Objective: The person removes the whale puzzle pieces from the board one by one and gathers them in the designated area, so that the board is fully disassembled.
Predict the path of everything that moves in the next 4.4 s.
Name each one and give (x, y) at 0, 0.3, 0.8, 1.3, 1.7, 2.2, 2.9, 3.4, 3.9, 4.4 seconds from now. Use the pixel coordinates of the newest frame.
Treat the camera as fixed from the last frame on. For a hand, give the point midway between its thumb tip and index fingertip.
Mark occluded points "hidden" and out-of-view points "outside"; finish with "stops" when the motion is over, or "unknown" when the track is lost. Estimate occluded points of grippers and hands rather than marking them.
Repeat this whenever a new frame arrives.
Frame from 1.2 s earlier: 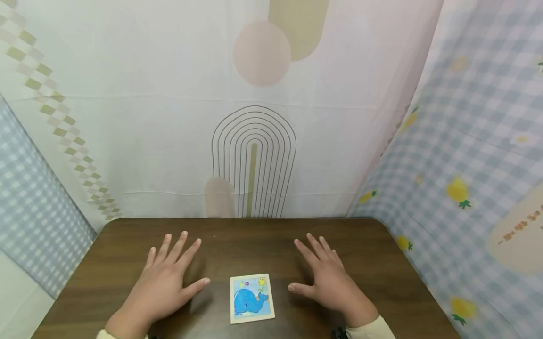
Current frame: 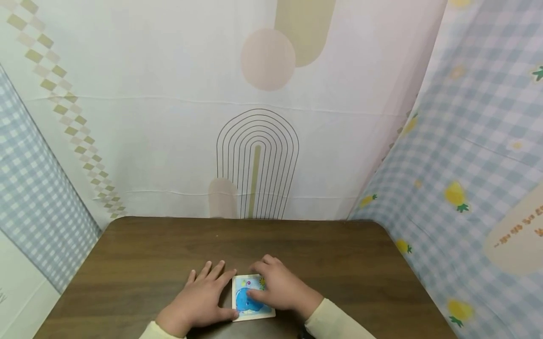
right hand: (249, 282) (248, 284) (246, 286) (244, 286) (242, 286) stops

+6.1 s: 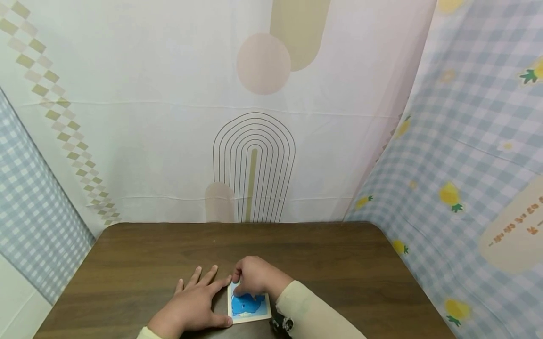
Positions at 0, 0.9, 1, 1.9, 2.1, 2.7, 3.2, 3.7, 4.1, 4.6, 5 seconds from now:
light blue corner puzzle piece: (235, 286) (235, 286) (236, 286) (234, 286) (234, 285) (239, 279) (260, 266) (280, 257) (289, 251) (295, 250) (295, 250)
right hand: (238, 288) (238, 288) (238, 288) (235, 288) (235, 286) (242, 275) (262, 261) (283, 252) (293, 246) (298, 246) (299, 246)

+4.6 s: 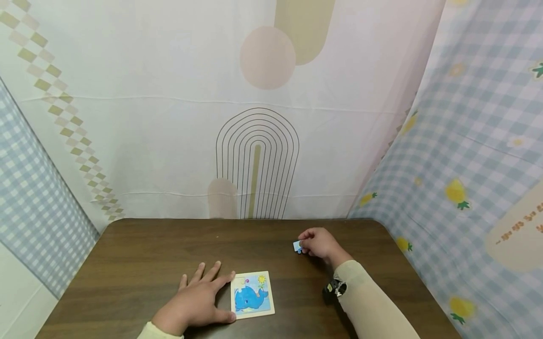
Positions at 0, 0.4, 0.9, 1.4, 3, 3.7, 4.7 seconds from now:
right hand: (301, 242) (302, 243) (302, 243) (301, 243) (255, 275) (249, 284) (250, 284)

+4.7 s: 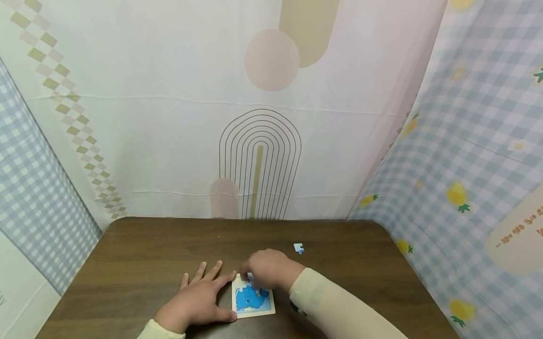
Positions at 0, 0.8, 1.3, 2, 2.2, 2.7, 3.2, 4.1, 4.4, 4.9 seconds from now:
puzzle piece with purple bubble: (250, 281) (249, 281) (251, 280) (252, 279) (252, 279) (255, 281) (269, 269) (301, 246) (309, 242) (314, 244)
right hand: (250, 283) (248, 281) (250, 283) (251, 282) (250, 279) (259, 276) (273, 265) (305, 241) (313, 238) (318, 240)

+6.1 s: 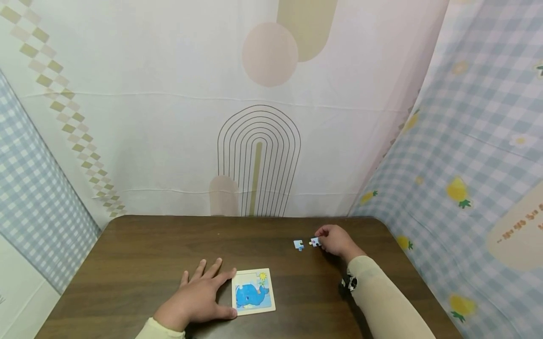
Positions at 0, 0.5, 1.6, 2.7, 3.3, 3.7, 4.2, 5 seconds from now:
right hand: (320, 239) (320, 238) (319, 235) (270, 268) (265, 281) stops

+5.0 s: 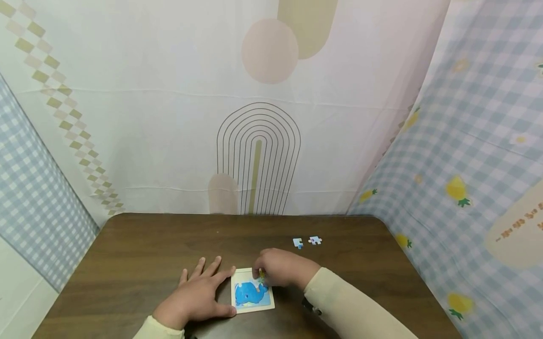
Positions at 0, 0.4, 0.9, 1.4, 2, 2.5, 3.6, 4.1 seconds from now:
puzzle piece with yellow sun: (262, 275) (262, 275) (262, 275) (261, 275) (260, 274) (263, 272) (291, 249) (311, 234)
right hand: (262, 281) (263, 282) (262, 282) (261, 283) (259, 276) (264, 271) (294, 242) (314, 228)

